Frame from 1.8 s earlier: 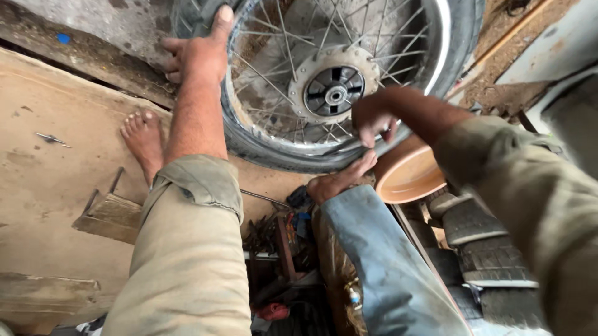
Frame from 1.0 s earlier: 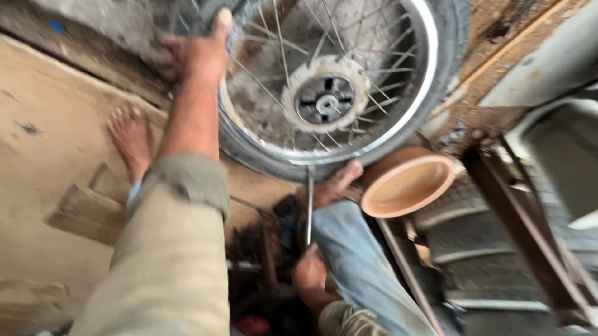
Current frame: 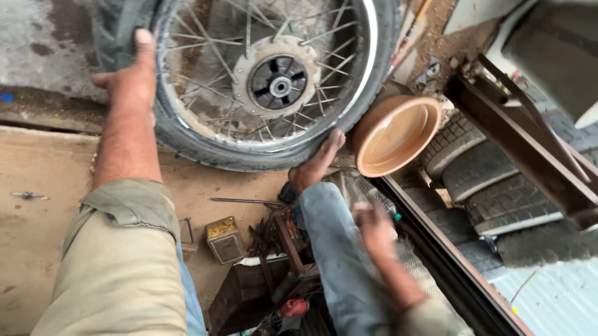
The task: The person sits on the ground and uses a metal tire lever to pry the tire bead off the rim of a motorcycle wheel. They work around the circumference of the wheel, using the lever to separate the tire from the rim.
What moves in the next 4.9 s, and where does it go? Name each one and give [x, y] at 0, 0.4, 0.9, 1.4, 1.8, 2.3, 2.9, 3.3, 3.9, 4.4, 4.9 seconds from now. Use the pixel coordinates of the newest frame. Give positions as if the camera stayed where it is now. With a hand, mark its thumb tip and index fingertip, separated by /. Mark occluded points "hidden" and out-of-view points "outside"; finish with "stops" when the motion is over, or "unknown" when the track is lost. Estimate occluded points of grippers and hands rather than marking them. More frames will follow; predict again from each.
metal tire lever: [357, 198] [379, 161] [316, 131] [264, 106] [263, 113] [290, 134] [210, 190] [200, 175] [250, 180] [345, 115] [337, 109]
spoked motorcycle wheel with tire: [279, 87] [275, 80] [280, 78] [276, 68] [278, 66] [284, 72] [283, 59] [286, 45] [288, 62] [295, 69] [298, 70]
left hand: [148, 41]/[90, 89] [137, 33]/[86, 77] [141, 26]/[79, 71] [134, 23]/[85, 72] [138, 23]/[89, 73] [151, 22]/[88, 65] [145, 19]/[90, 60] [120, 43]/[112, 69] [121, 47]/[112, 75] [133, 53]/[120, 81] [137, 55]/[128, 85]
right hand: [356, 217]/[354, 209] [390, 183]/[395, 171] [337, 134]/[348, 130] [286, 107]/[298, 103] [280, 117]/[292, 112] [287, 152]/[279, 152] [211, 229]/[217, 221] [215, 184]/[223, 183] [263, 211]/[275, 204] [356, 119]/[385, 118] [345, 106]/[380, 94]

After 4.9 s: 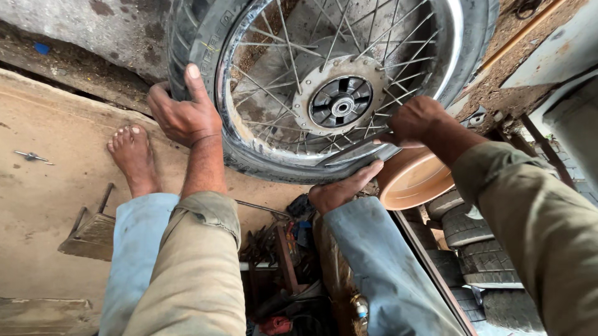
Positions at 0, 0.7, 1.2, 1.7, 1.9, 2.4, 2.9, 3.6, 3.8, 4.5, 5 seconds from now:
metal tire lever: [366, 147] [362, 170] [335, 205] [304, 210] [302, 201] [281, 207] [294, 139] [293, 133] [296, 132] [284, 191] [273, 204]
spoked motorcycle wheel with tire: [342, 106] [354, 121] [335, 119] [331, 99] [335, 89] [319, 88] [322, 92] [320, 96] [320, 97] [332, 101] [335, 98]
left hand: [194, 68]/[173, 91] [214, 70]/[163, 74] [215, 64]/[157, 71] [209, 61]/[164, 85] [204, 57]/[159, 80] [191, 55]/[144, 78] [199, 64]/[143, 80] [199, 67]/[146, 85] [204, 70]/[149, 87] [215, 70]/[157, 81] [217, 63]/[157, 77]
right hand: [376, 146]/[409, 141] [376, 175]/[377, 175] [351, 220]/[355, 218] [296, 238]/[310, 227] [283, 231]/[299, 223] [282, 228]/[277, 229] [313, 150]/[330, 153] [305, 143]/[324, 143] [325, 144]/[323, 143] [287, 206]/[293, 217] [272, 223]/[274, 230]

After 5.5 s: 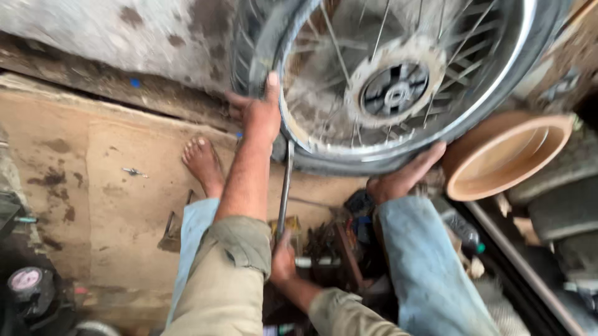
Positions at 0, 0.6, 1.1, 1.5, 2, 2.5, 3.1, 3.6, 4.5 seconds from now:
metal tire lever: [284, 198] [293, 194] [344, 186] [349, 161] [407, 146] [398, 149] [380, 145] [372, 195] [389, 195]
spoked motorcycle wheel with tire: [396, 95] [383, 79] [393, 90] [401, 108] [381, 87] [379, 95] [378, 112] [375, 117] [390, 108]
left hand: [274, 67]/[219, 83] [265, 67]/[215, 87] [267, 111]/[241, 107] [276, 112]/[251, 120] [322, 148]/[289, 162] [349, 148]/[320, 181] [286, 124]/[220, 125] [277, 92]/[204, 70] [290, 98]/[222, 76]
right hand: [281, 226]/[271, 233] [302, 222]/[303, 215] [370, 240]/[369, 209] [363, 216]/[373, 207] [423, 152]/[450, 162] [403, 144]/[427, 141] [397, 138]/[412, 131] [394, 201]/[402, 200] [403, 211]/[407, 213]

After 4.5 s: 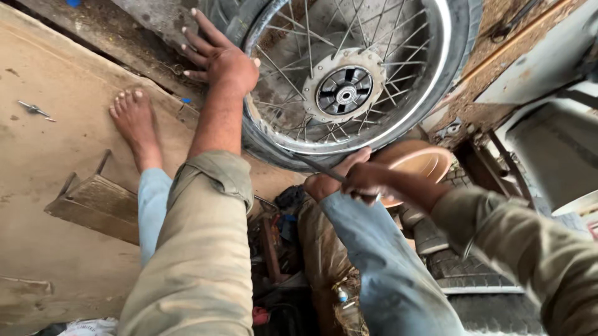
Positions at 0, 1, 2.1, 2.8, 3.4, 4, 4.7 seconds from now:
metal tire lever: [335, 175] [267, 205] [274, 198] [271, 204] [264, 194] [243, 188] [416, 208]
spoked motorcycle wheel with tire: [346, 95] [347, 96] [340, 79] [340, 79] [354, 82] [354, 70] [333, 93]
left hand: [255, 63]/[188, 17] [257, 63]/[194, 10] [235, 57]/[174, 14] [236, 14]/outside [261, 19]/outside [258, 18]/outside [273, 12]/outside
right hand: [345, 192]/[348, 195] [244, 229]/[255, 227] [280, 219]/[278, 217] [283, 216]/[283, 215] [284, 218]/[279, 218] [228, 224]/[226, 240] [418, 201]/[405, 202]

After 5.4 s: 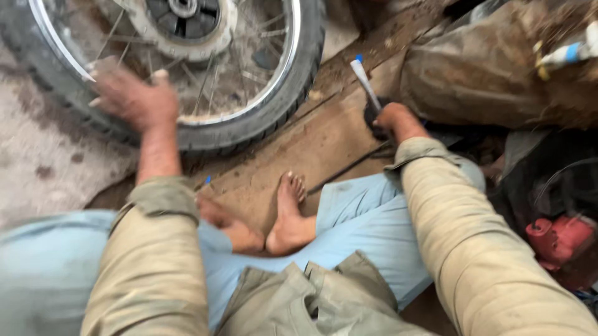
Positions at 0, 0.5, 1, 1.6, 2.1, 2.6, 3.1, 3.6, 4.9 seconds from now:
metal tire lever: [376, 101] [383, 127] [368, 113] stops
small metal valve tool: [175, 292] [175, 292] [175, 292] [183, 278] outside [201, 63] [223, 85] [223, 74] [242, 74]
left hand: [160, 75]/[103, 61] [147, 64]/[107, 61] outside [180, 264]/[182, 276] outside [200, 52]/[202, 54] [237, 119]/[235, 119] [245, 114]/[246, 123] [263, 124]/[229, 107]
right hand: [372, 124]/[382, 118] [358, 100]/[367, 107] [309, 75]/[319, 80] [292, 70]/[300, 62] [218, 84]/[220, 70] [208, 53]/[205, 60] [236, 92]/[229, 86] [235, 76]/[230, 74] [251, 73]/[246, 71]

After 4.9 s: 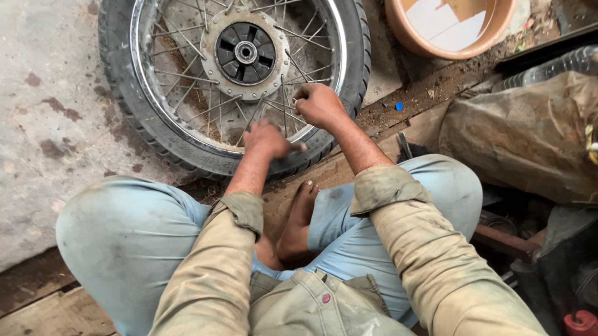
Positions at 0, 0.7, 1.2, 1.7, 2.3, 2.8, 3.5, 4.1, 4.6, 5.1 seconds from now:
small metal valve tool: [295, 103] [297, 103] [294, 122] [294, 128] [294, 115] stops
left hand: [304, 148]/[276, 130] [299, 180]/[272, 132] [278, 142]/[275, 138] [277, 136]/[278, 135] [274, 132]/[274, 131] [282, 140]/[277, 149] [271, 136]/[263, 131] [270, 138]/[263, 134] [270, 140]/[263, 134] [273, 133]/[264, 128]
right hand: [301, 103]/[297, 101] [301, 100]/[299, 99] [295, 125]/[297, 124] [296, 128]/[295, 127] [296, 120]/[294, 119] stops

